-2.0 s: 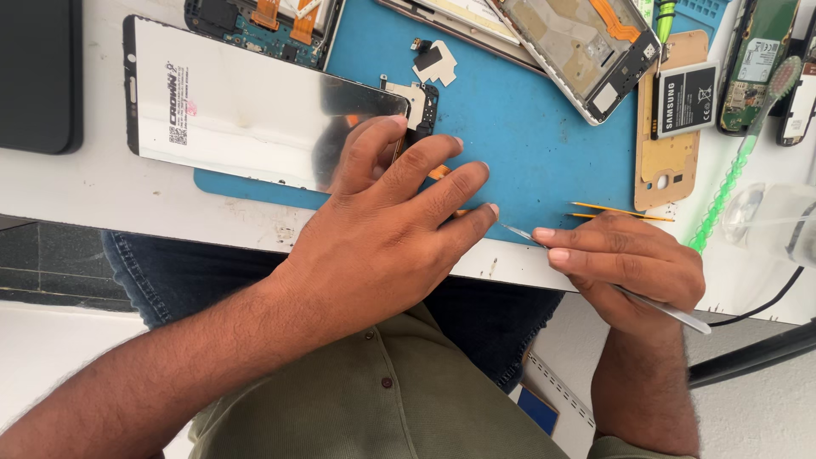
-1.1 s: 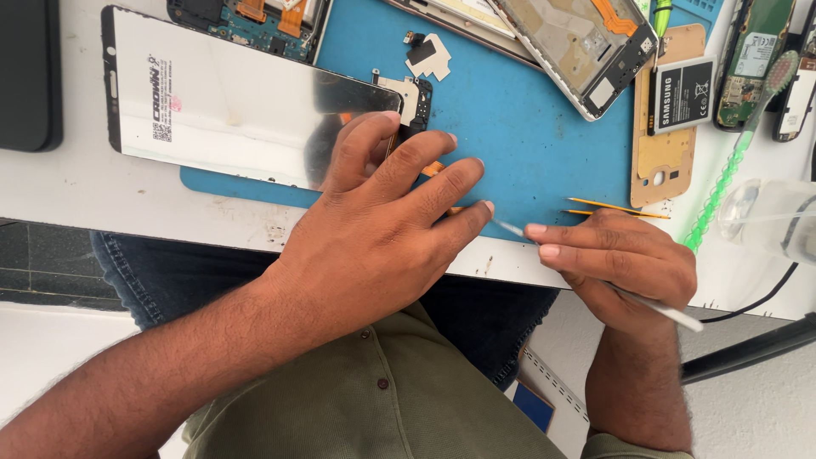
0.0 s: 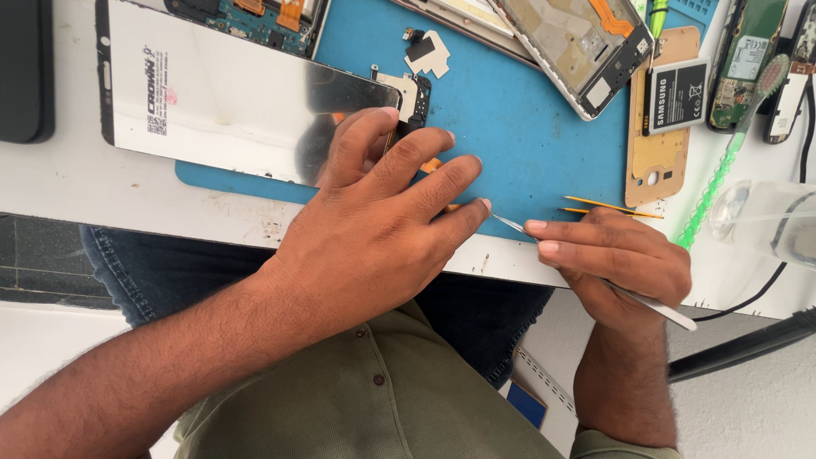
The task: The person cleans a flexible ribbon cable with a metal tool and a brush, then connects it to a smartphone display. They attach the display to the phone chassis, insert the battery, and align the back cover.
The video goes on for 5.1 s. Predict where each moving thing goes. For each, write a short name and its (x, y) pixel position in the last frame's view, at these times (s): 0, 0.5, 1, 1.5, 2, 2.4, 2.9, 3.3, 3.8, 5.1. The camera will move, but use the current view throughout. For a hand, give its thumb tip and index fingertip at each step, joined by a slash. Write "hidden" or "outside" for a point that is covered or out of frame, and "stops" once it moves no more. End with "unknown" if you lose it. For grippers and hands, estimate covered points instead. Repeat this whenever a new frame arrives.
phone display panel with orange ribbon cable: (242, 101) (243, 100) (241, 99) (253, 107) (252, 115) (250, 114) (250, 118) (259, 109) (257, 134) (252, 133)
thin metal scalpel tool: (594, 273) (592, 274) (592, 275) (561, 334) (519, 305) (517, 301) (499, 289) (490, 271) (487, 288) (479, 289)
left hand: (461, 230)/(469, 207) (459, 229)/(467, 205) (460, 228)/(467, 204) (456, 222)/(450, 204) (468, 239)/(454, 208) (459, 236)/(466, 203) (452, 243)/(464, 194) (449, 226)/(463, 179) (432, 284)/(455, 196) (432, 277)/(452, 197)
right hand: (542, 248)/(548, 242) (539, 251)/(545, 245) (538, 253)/(544, 247) (533, 273)/(540, 257) (502, 261)/(508, 256) (500, 262)/(505, 256) (491, 248)/(494, 244) (483, 232)/(489, 227) (476, 251)/(484, 242) (461, 248)/(468, 243)

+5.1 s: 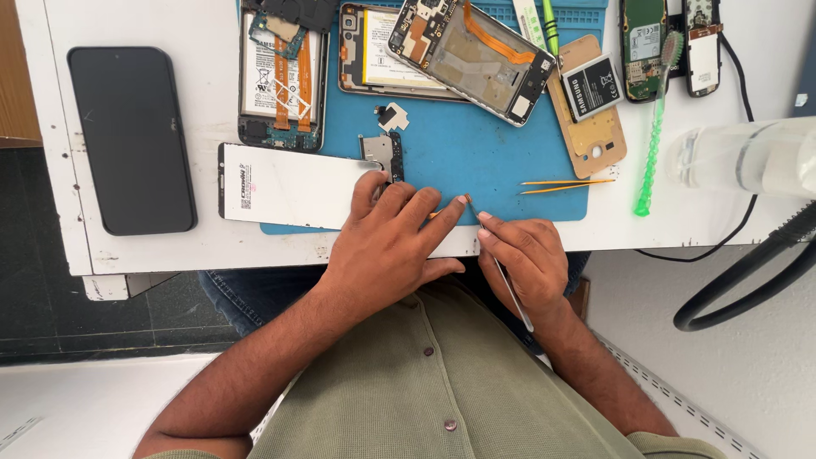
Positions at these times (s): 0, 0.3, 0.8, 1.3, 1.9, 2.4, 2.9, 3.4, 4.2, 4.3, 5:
thin metal scalpel tool: (502, 270) (501, 268) (502, 267) (501, 266) (498, 266) (502, 266) (501, 260) (500, 264) (504, 256) (509, 254) (518, 256)
left hand: (459, 269)/(459, 200) (459, 266)/(458, 198) (460, 267)/(458, 198) (462, 263)/(461, 193) (463, 260)/(457, 191) (462, 260)/(460, 188) (457, 256)/(455, 187) (448, 264)/(453, 209) (442, 245)/(450, 202) stops

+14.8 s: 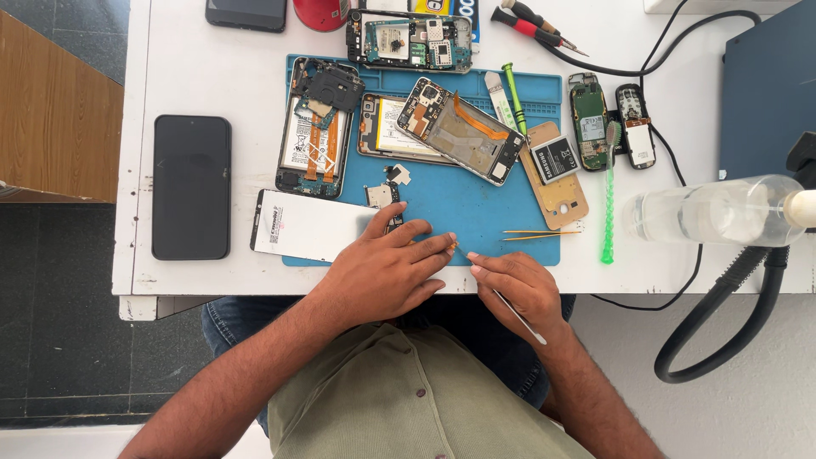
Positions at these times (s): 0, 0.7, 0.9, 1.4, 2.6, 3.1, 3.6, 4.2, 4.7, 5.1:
thin metal scalpel tool: (501, 297) (500, 296) (502, 294) (500, 293) (519, 271) (524, 272) (520, 276) (520, 277) (519, 287) (514, 287)
left hand: (439, 285)/(444, 253) (439, 285)/(444, 252) (440, 284)/(444, 252) (441, 281)/(444, 247) (437, 241)/(447, 237) (438, 242)/(455, 239) (436, 244)/(452, 241) (437, 245)/(453, 243) (445, 248)/(451, 241) (453, 259)/(449, 250)
right hand: (479, 276)/(475, 266) (479, 276)/(475, 267) (479, 276)/(476, 267) (477, 273)/(474, 265) (491, 262)/(485, 255) (494, 263)/(488, 259) (489, 267)/(486, 263) (491, 268)/(486, 262) (489, 274)/(486, 267) (485, 273)/(482, 266)

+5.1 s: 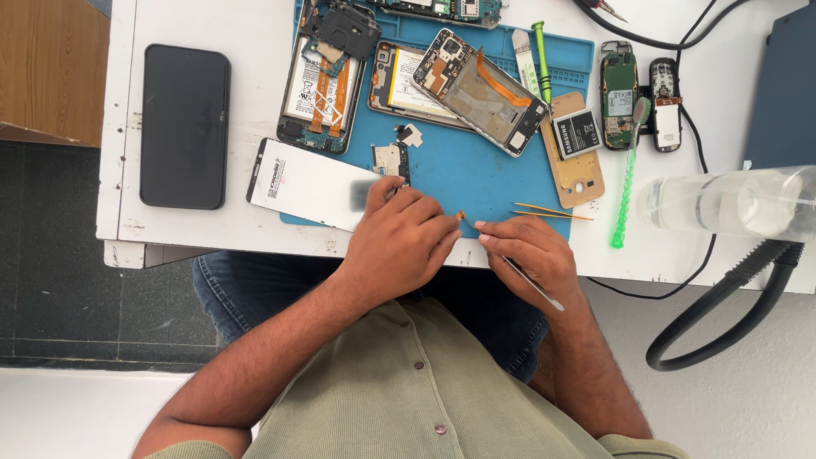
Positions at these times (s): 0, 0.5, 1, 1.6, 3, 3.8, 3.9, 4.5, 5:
thin metal scalpel tool: (514, 265) (513, 267) (508, 266) (498, 271) stops

